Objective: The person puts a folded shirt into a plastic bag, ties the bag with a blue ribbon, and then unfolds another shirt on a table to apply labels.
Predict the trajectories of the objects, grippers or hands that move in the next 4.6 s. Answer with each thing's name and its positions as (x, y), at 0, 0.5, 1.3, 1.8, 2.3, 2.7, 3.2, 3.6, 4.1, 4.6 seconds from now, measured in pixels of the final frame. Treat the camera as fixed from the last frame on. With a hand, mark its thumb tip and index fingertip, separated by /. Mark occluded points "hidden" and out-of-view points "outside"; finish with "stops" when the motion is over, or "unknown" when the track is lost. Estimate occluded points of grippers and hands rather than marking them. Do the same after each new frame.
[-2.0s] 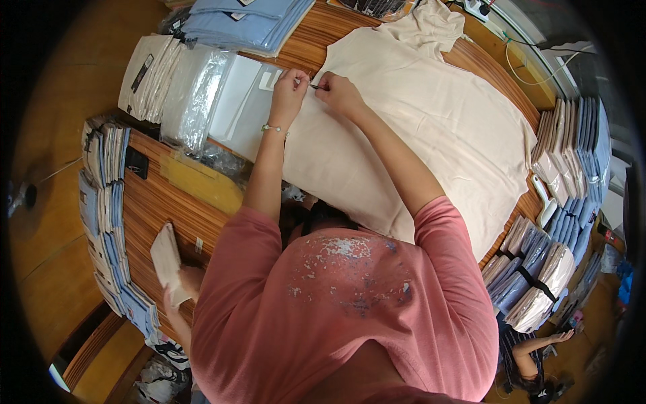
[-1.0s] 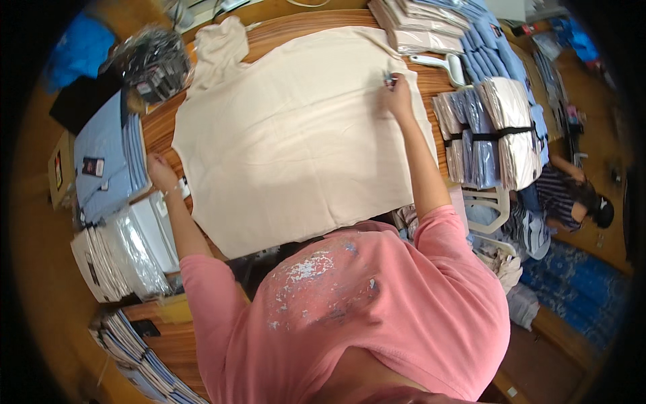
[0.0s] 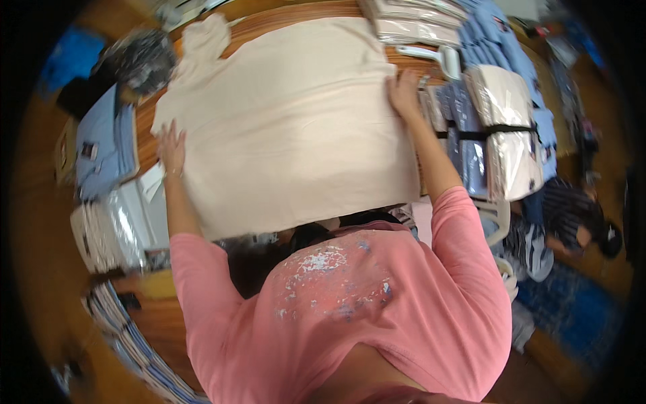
blue checked cloth: hidden hidden (435, 240) (390, 312) outside outside outside outside outside (280, 393)
left hand: (186, 130)/(175, 118) (200, 203)/(181, 195) (206, 170)/(205, 159) (120, 294)/(156, 268) outside outside (379, 394)/outside (317, 218)/(280, 204) (276, 174)/(277, 150) (214, 358)/(172, 319)
right hand: (389, 79)/(408, 69) (394, 226)/(391, 225) (434, 231)/(437, 232) (579, 246)/(517, 164) unknown

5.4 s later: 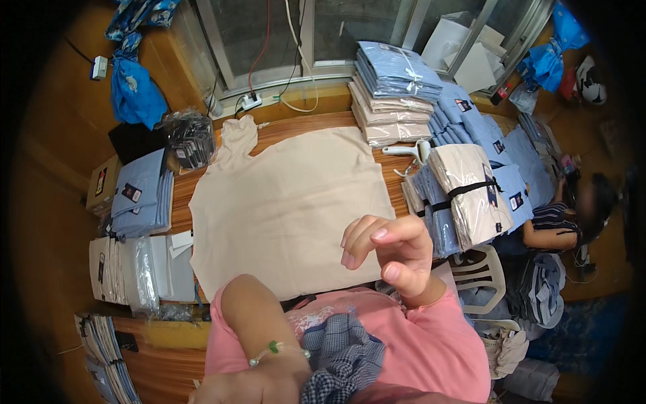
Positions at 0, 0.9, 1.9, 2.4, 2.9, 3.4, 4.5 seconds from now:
blue checked cloth: (341, 359) (343, 345) (219, 335) (331, 295) (396, 316) (314, 340) (311, 320)
left hand: (276, 400)/(320, 396) outside (165, 352)/(145, 335) (387, 282)/(404, 272) (398, 399)/outside (126, 381)/outside (353, 292)/(367, 299)
right hand: (380, 276)/(371, 237) (386, 223)/(373, 202) (363, 197)/(349, 187) (365, 200)/(352, 185) (380, 188)/(372, 178) (375, 188)/(365, 180) (371, 221)/(336, 225)

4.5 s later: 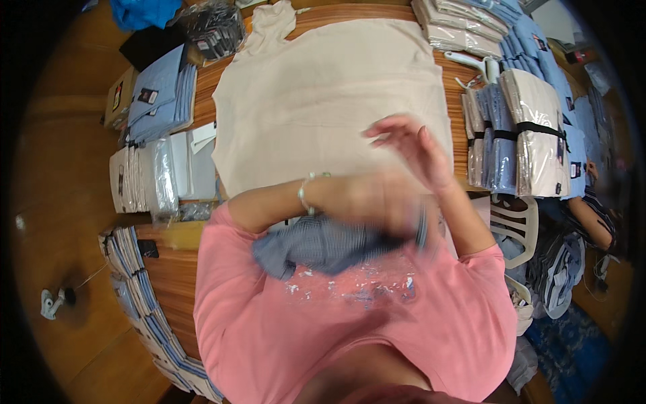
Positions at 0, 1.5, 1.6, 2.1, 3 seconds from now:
left hand: (397, 214)/(412, 226) (418, 245)/(411, 242) (420, 243)/(413, 239) (438, 230)/(439, 226) (249, 129)/(250, 125)
right hand: (428, 121)/(382, 118) (414, 252)/(411, 250) (415, 251)/(413, 248) (424, 231)/(421, 226) (445, 200)/(441, 198)

